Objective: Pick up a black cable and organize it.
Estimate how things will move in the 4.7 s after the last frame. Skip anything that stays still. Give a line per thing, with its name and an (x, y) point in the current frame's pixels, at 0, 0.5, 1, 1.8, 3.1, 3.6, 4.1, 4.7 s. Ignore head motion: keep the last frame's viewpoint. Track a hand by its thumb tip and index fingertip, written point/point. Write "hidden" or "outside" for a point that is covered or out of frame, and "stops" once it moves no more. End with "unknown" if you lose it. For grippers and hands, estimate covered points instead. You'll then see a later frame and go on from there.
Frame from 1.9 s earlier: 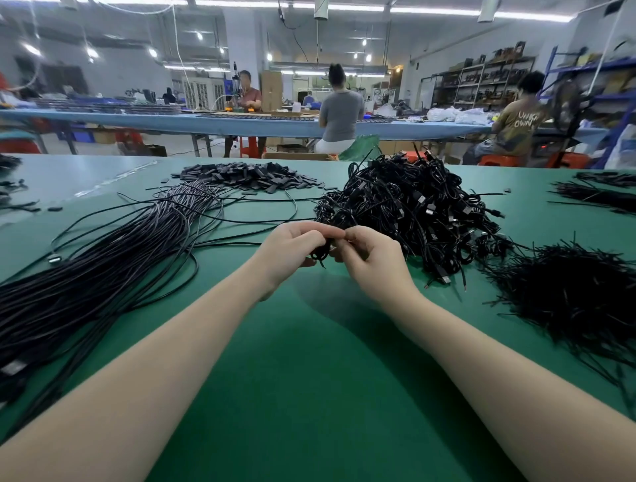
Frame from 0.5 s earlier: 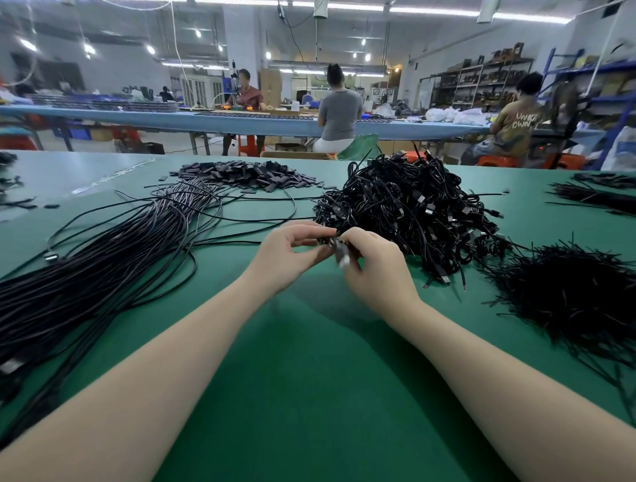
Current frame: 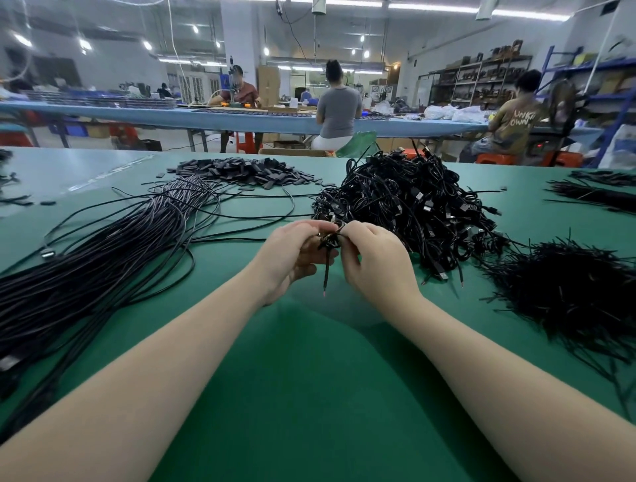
black USB cable: (329, 244) (325, 257) (306, 258) hidden hidden hidden hidden hidden
black USB cable: hidden hidden hidden hidden hidden hidden (322, 287) (322, 242)
left hand: (319, 234)/(337, 228) (332, 234)/(335, 234) (320, 239)/(330, 248) (265, 215)/(264, 209) unknown
right hand: (348, 235)/(351, 245) (345, 238)/(352, 249) (328, 260)/(325, 243) (327, 264)/(328, 251) (354, 239)/(371, 194) (328, 267)/(329, 261) (323, 262)/(333, 275) (332, 245)/(336, 252)

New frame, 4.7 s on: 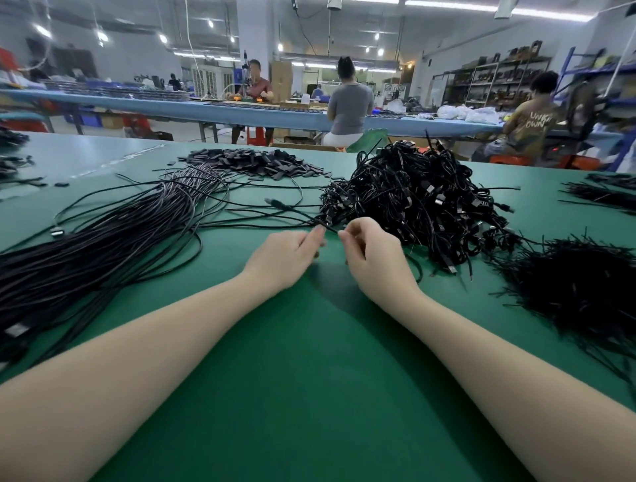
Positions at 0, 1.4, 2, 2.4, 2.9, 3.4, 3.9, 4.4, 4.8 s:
black USB cable: (331, 230) (313, 183) (309, 190) (308, 217) (309, 187) (320, 222) (330, 216) (344, 224) (350, 252)
left hand: (320, 222)/(326, 250) (305, 158)/(338, 177) (308, 158)/(338, 182) (325, 176)/(330, 213) (302, 136)/(330, 142) (331, 178)/(341, 195) (334, 178)/(349, 196) (343, 206)/(359, 221) (332, 263)/(332, 252)
right hand: (341, 232)/(344, 239) (332, 181)/(331, 206) (332, 187)/(323, 206) (352, 206)/(370, 235) (317, 221)/(312, 246) (331, 211)/(327, 222) (332, 203)/(325, 226) (351, 234)/(354, 245) (345, 253)/(359, 262)

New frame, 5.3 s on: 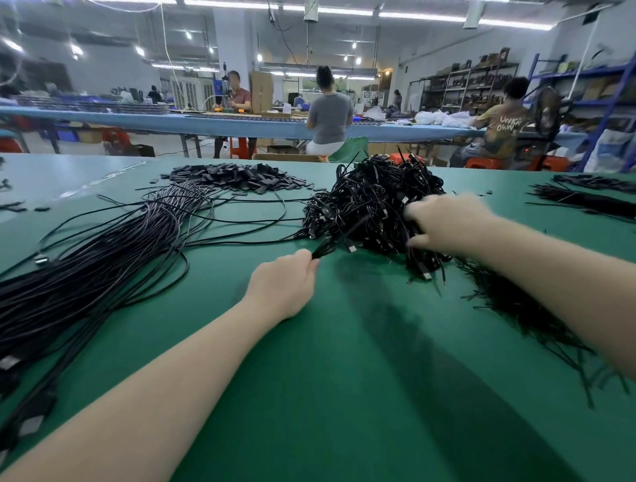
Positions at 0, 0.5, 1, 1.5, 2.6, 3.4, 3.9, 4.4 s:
black USB cable: (323, 249) (314, 241) (333, 238) (340, 262) (323, 233) (327, 231) (318, 234) (326, 244)
black twist tie: hidden (499, 260) (361, 261) (334, 254) (321, 251) (326, 247) hidden hidden
left hand: (317, 255)/(302, 271) (310, 248)/(297, 270) (334, 247)/(327, 263) (340, 261)/(322, 272) (314, 237)/(320, 241) (318, 235)/(318, 249) (318, 244)/(305, 259) (314, 245)/(335, 238)
right hand: (404, 241)/(412, 218) (491, 263)/(500, 259) (362, 234)/(362, 235) (328, 244)/(336, 245) (320, 250)/(321, 256) (327, 249)/(328, 255) (333, 252)/(337, 254) (340, 245)/(342, 248)

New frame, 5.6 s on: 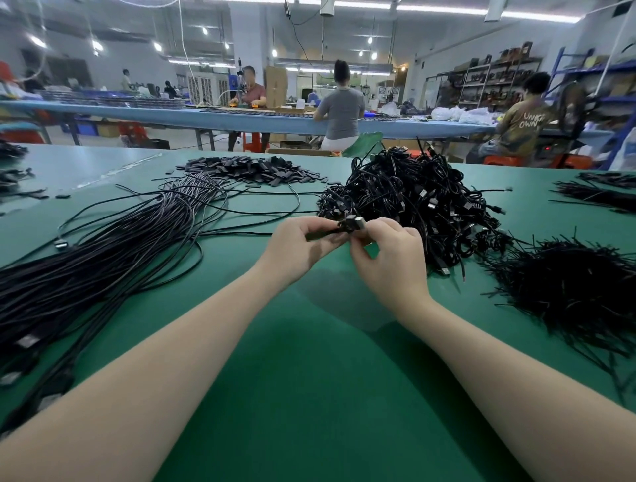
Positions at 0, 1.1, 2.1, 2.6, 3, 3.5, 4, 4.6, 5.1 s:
black USB cable: (343, 228) (394, 155) hidden hidden hidden hidden hidden hidden hidden
black USB cable: hidden hidden (59, 248) outside (116, 252) (294, 249) (379, 208) (337, 195) (339, 229)
left hand: (345, 237)/(345, 232) (297, 243)/(308, 240) (51, 263)/(51, 260) (3, 252)/outside unknown
right hand: (355, 236)/(354, 240) (397, 134)/(405, 98) (337, 269)/(333, 264) (337, 267)/(333, 264) (344, 249)/(346, 232) (370, 233)/(359, 230) (428, 223)/(419, 239) (380, 213)/(381, 245) (353, 233)/(360, 253)

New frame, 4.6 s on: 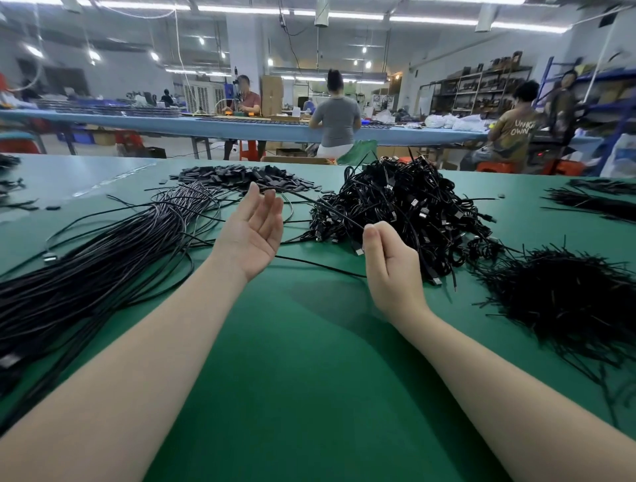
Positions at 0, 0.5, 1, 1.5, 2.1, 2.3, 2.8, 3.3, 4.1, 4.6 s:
black USB cable: (326, 207) (329, 240) (287, 257) (270, 262) (297, 261) (292, 196) (313, 211) (317, 250) (326, 251) (334, 259)
left hand: (262, 184)/(275, 195) (319, 222)/(309, 252) (266, 187)/(283, 201) (273, 173)/(298, 195) (324, 228)/(343, 271) (279, 150)/(320, 158) (318, 177)/(351, 202) (344, 218)/(354, 263) (331, 209)/(343, 225) (329, 222)/(349, 239)
right hand: (369, 225)/(371, 256) (343, 244)/(351, 264) (307, 280)/(313, 284) (304, 290)/(308, 293) (341, 217)/(347, 248) (306, 233)/(293, 251) (335, 200)/(329, 224) (360, 207)/(375, 233) (335, 248)/(332, 252) (342, 251)/(333, 256)

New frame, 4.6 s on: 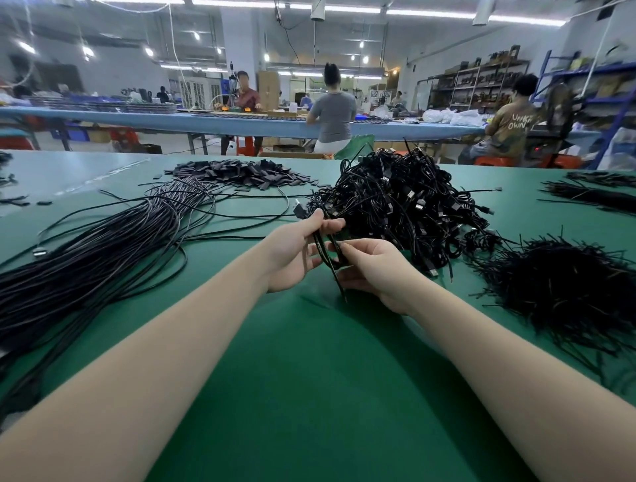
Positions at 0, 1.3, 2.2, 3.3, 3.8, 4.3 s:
black USB cable: (329, 250) (342, 259) (318, 228) (315, 225) (324, 245) (382, 260)
black twist tie: hidden hidden (551, 245) (334, 241) hidden hidden
left hand: (323, 213)/(344, 230) (339, 256)/(331, 256) (315, 235)/(307, 258) (318, 230)/(304, 250) (322, 254)/(317, 242) (370, 264)/(365, 264)
right hand: (338, 243)/(328, 247) (349, 257)/(351, 254) (550, 243)/(588, 241) (346, 209)/(363, 226) (322, 228)/(343, 239) (360, 248)/(368, 263)

